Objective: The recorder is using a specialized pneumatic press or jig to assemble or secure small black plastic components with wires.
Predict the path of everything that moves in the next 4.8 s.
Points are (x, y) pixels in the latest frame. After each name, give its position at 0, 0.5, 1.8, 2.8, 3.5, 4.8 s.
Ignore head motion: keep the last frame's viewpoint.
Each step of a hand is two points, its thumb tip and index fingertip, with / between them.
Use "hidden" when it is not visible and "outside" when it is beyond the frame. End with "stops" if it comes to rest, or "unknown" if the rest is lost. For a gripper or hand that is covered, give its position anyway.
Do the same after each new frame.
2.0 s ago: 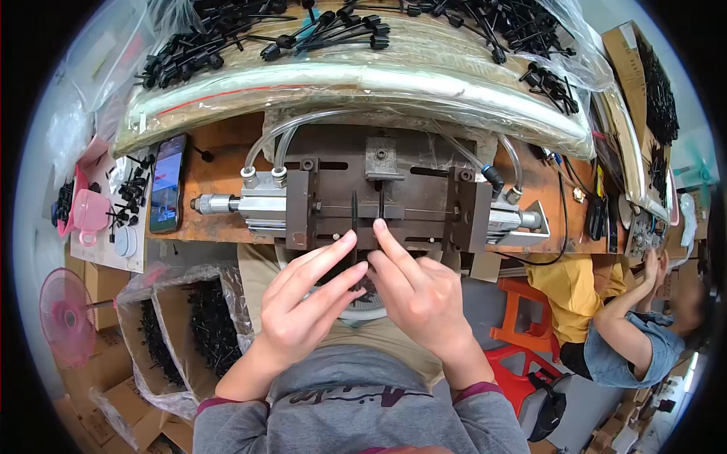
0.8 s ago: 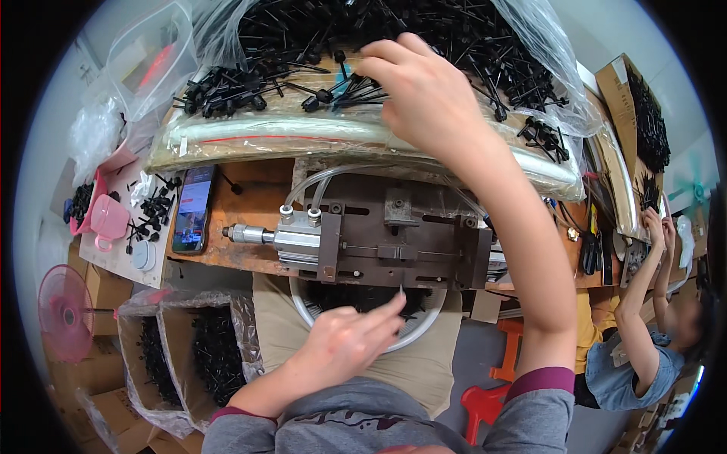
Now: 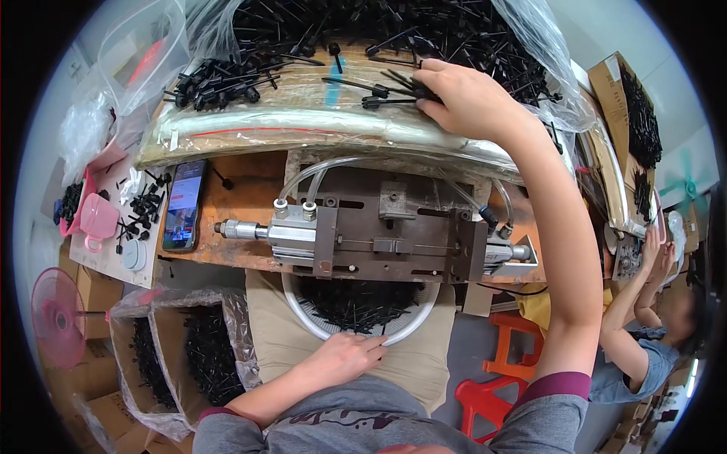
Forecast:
bunch of black plastic stems: (407, 89) (429, 64) (448, 282) (453, 297) (435, 305) (466, 321)
black plastic stem with cap: hidden hidden hidden (394, 319) (396, 317) (395, 240)
left hand: (377, 363)/(383, 351) (367, 355)/(372, 342) (375, 371)/(385, 350) (368, 370)/(373, 352) (371, 375)/(375, 353) (390, 297)/(391, 277)
right hand: (423, 100)/(419, 78) (436, 77)/(441, 70) (432, 276)/(422, 279) (451, 272)/(435, 279) (407, 300)/(395, 305) (493, 299)/(467, 299)

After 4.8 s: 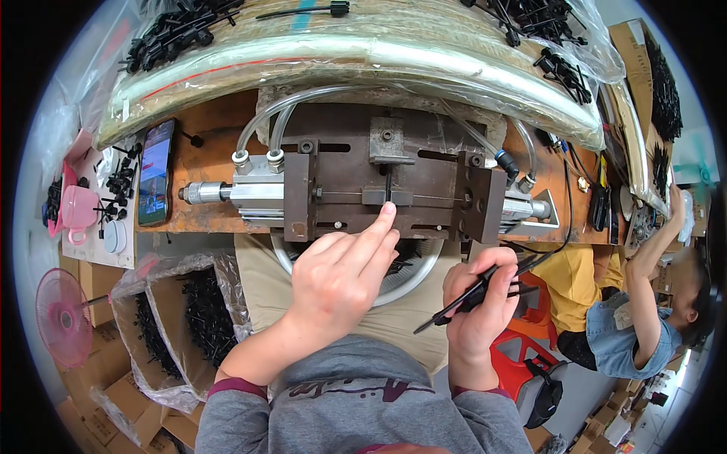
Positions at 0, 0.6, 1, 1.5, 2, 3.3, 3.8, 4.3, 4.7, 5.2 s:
bunch of black plastic stems: (476, 293) (436, 348) (452, 324) (450, 295) (430, 282) (436, 298) (432, 308) (424, 301) (436, 295) (431, 308)
black plastic stem with cap: hidden hidden (388, 211) (389, 190) (387, 215) hidden hidden hidden hidden hidden
black plastic stem with cap: hidden hidden hidden hidden hidden hidden hidden hidden (435, 261) (408, 246)
left hand: (386, 258)/(385, 235) (425, 328)/(421, 279) (386, 286)/(384, 259) (384, 258)/(386, 237) (400, 315)/(411, 295) (365, 299)/(372, 275) unknown
right hand: (509, 269)/(478, 265) (403, 298)/(430, 280) (396, 305)/(414, 279) (455, 267)/(434, 279) (425, 258)/(408, 282) (450, 256)/(432, 280) (428, 272)/(423, 288) (442, 246)/(410, 272) (473, 269)/(405, 270) (459, 266)/(405, 259)

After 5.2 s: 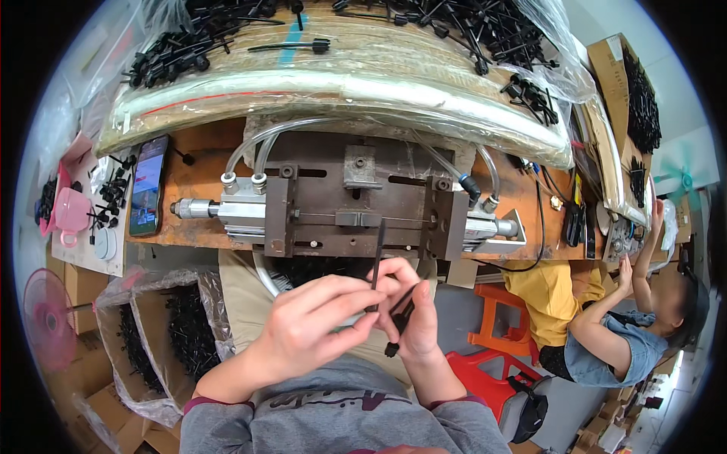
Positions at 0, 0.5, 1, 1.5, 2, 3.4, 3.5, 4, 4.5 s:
bunch of black plastic stems: (400, 321) (414, 321) (413, 322) (408, 314) (409, 312) (407, 292) (415, 299) (424, 295) (425, 299)
black plastic stem with cap: (377, 263) (358, 214) (361, 212) (361, 212) hidden hidden hidden hidden hidden
black plastic stem with cap: hidden hidden hidden hidden (365, 313) (380, 316) (377, 316) (374, 312) (360, 212)
left hand: (369, 317)/(378, 293) (356, 284)/(361, 260) (355, 276)/(359, 255) (354, 281)/(359, 260) (341, 357)/(349, 337) (369, 365)/(374, 342) (367, 363)/(370, 338) (357, 355)/(361, 335) (358, 276)/(358, 257)
right hand: (425, 281)/(376, 276) (407, 289)/(393, 293) (408, 287)/(393, 295) (431, 268)/(391, 286) (366, 313)/(352, 305) (426, 267)/(376, 282) (429, 275)/(370, 281) (389, 288)/(367, 291) (417, 294)/(404, 292)

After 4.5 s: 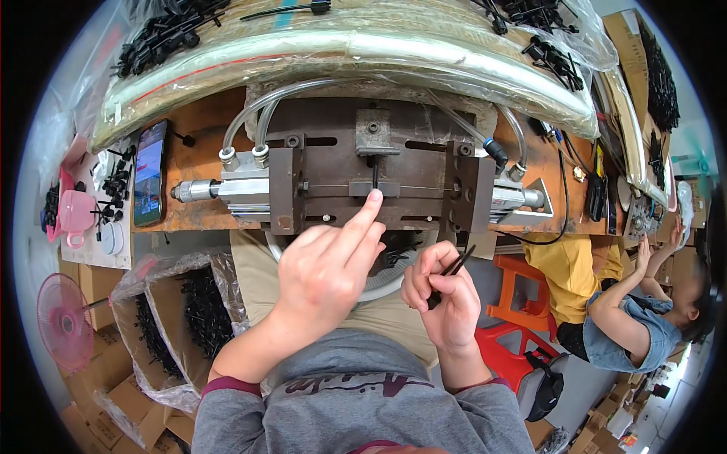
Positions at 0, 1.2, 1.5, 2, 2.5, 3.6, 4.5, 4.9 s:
bunch of black plastic stems: (448, 276) (433, 282) (429, 279) (455, 278) (454, 284) hidden hidden hidden
black plastic stem with cap: hidden hidden hidden hidden (417, 297) (371, 179) hidden hidden
black plastic stem with cap: hidden hidden hidden hidden hidden (447, 294) (392, 268) (395, 270)
left hand: (375, 251)/(374, 231) (387, 326)/(406, 315) (389, 331)/(406, 312) (383, 331)/(403, 323) (393, 335)/(413, 321) (367, 252)/(370, 229) (381, 313)/(395, 300) (379, 310)/(395, 300)
right hand: (439, 270)/(425, 268) (438, 263)/(391, 265) (435, 262)/(389, 273) (447, 268)/(417, 267) (430, 273)/(408, 273) (457, 289)/(429, 297) (417, 270)/(402, 264) (418, 273)/(402, 269)

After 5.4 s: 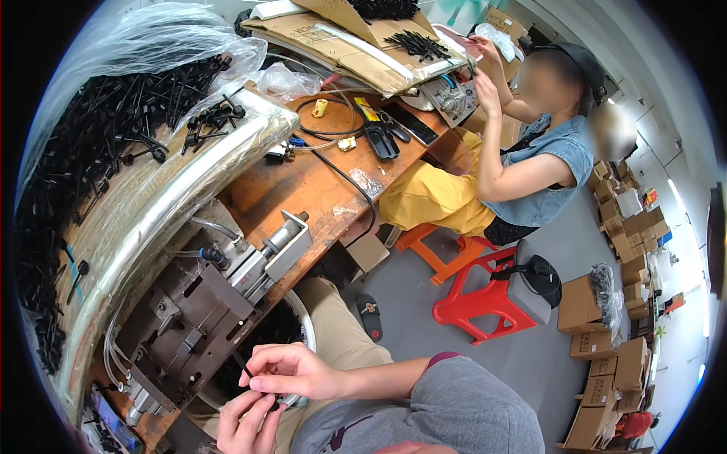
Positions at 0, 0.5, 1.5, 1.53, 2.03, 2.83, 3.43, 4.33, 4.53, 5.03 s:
black plastic stem with cap: (252, 375) (252, 383) (192, 342) (193, 339) (190, 337) (223, 361) hidden hidden hidden hidden
bunch of black plastic stems: hidden hidden hidden hidden hidden (177, 141) (183, 130) (136, 186) (134, 200) (188, 336)
left hand: (277, 409)/(268, 399) (276, 414)/(265, 402) (234, 382)/(216, 371) (234, 381)/(217, 370) (233, 377)/(217, 365) (263, 398)/(248, 387) (296, 399)/(268, 382) (311, 407)/(292, 389) (315, 411)/(300, 397) (243, 417)/(207, 398)
right hand: (256, 383)/(246, 380) (254, 392)/(255, 390) (276, 377)/(272, 377) (275, 378)/(271, 377) (273, 397)/(268, 397) (269, 382)/(259, 377) (151, 166)/(150, 120) (156, 174)/(143, 169) (148, 182)/(141, 178) (193, 346)/(168, 343)

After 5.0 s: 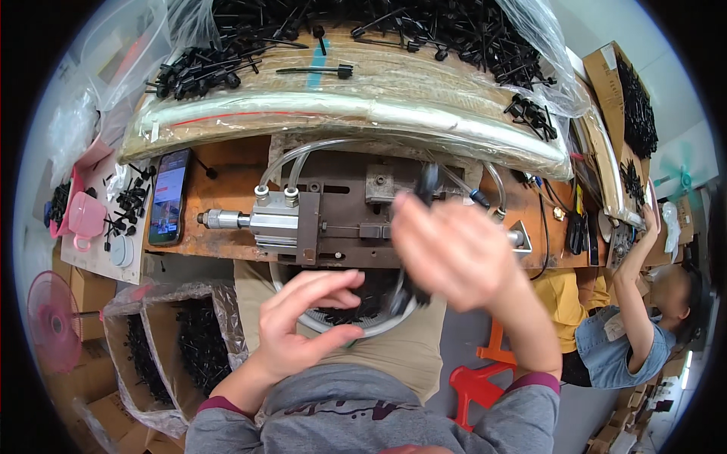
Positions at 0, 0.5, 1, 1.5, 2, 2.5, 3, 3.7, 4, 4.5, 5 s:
bunch of black plastic stems: (418, 233) (430, 293) (450, 308) (455, 298) (479, 293) (487, 305) (472, 288) (486, 284) (479, 294) (477, 308) (469, 319)
black plastic stem with cap: hidden (392, 281) (383, 225) (382, 221) hidden hidden hidden hidden hidden hidden hidden
black plastic stem with cap: hidden hidden (435, 326) (428, 308) (385, 252) (383, 224) (404, 238) hidden hidden hidden hidden
black plastic stem with cap: hidden hidden hidden hidden hidden hidden hidden (384, 326) (354, 274) (362, 234) (373, 218)
left hand: (365, 330)/(359, 289) (380, 330)/(387, 306) (373, 287)/(379, 269) (374, 292)/(380, 271) (381, 310)/(384, 284) (377, 286)/(382, 264) (406, 342)/(408, 297) (362, 371)/(369, 338) (347, 323)/(350, 302) (358, 288)/(361, 275) (370, 281)/(372, 265)
right hand: (417, 245)/(408, 221) (425, 271)/(417, 251) (429, 287)/(437, 276) (433, 279)/(452, 277) (454, 278)/(461, 266) (455, 298)/(454, 288) (457, 290)/(442, 290) (486, 279)/(463, 277) (461, 293)/(453, 275) (451, 307)/(450, 290) (433, 307)/(443, 287)

